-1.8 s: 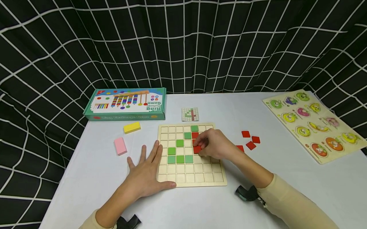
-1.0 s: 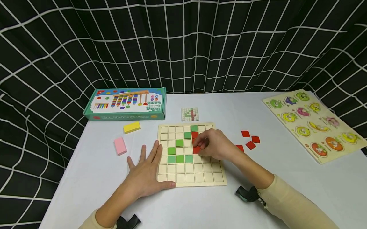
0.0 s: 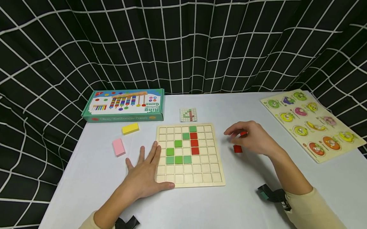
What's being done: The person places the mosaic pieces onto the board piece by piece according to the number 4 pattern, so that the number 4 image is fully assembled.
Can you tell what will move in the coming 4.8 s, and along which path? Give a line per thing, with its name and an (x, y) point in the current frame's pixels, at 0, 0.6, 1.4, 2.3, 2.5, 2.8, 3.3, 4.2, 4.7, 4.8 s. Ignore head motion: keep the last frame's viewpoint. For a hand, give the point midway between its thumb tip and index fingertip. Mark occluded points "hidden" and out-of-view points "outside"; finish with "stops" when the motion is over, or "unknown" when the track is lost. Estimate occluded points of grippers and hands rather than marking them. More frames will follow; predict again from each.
red square mosaic tile: (244, 134) (244, 134) (243, 133) (235, 137) (232, 137) (228, 139) (218, 144) (199, 157) (196, 159) (196, 159)
right hand: (233, 138) (247, 132) (247, 134) (239, 137) (236, 138) (232, 140) (222, 146) (203, 158) (201, 160) (201, 160)

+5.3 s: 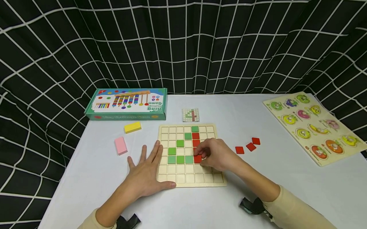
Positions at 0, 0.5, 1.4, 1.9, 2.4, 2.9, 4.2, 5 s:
red square mosaic tile: (240, 150) (240, 150) (240, 150) (240, 150) (240, 150) (239, 149) (221, 155) (201, 166)
right hand: (204, 160) (208, 158) (234, 148) (241, 148) (244, 150) (243, 151) (224, 157) (207, 167)

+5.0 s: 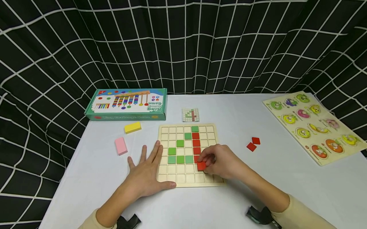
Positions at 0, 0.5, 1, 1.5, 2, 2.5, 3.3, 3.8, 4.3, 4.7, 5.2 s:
red square mosaic tile: (252, 147) (252, 147) (252, 147) (252, 147) (252, 147) (252, 147) (252, 147) (250, 147) (240, 148) (230, 149) (217, 159)
right hand: (207, 167) (204, 168) (205, 168) (222, 160) (242, 152) (254, 148) (256, 148) (255, 148) (245, 149) (235, 151) (224, 161)

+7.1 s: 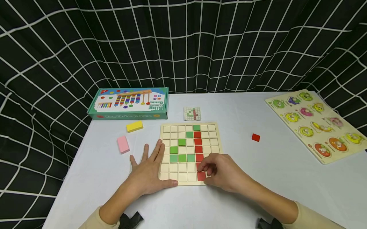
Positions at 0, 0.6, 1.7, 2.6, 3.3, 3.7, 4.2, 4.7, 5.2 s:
red square mosaic tile: (256, 137) (256, 137) (256, 137) (255, 137) (254, 137) (244, 138) (227, 146) (214, 154) (209, 157)
right hand: (209, 177) (222, 161) (260, 137) (259, 138) (257, 138) (248, 139) (230, 148) (217, 156) (214, 158)

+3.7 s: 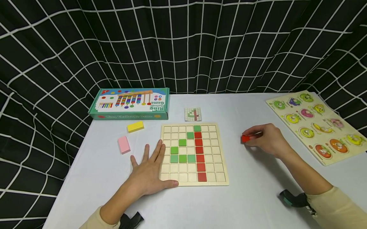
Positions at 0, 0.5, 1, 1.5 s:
red square mosaic tile: (245, 139) (228, 147) (214, 155) (210, 157)
right hand: (248, 140) (230, 148) (218, 156) (215, 159)

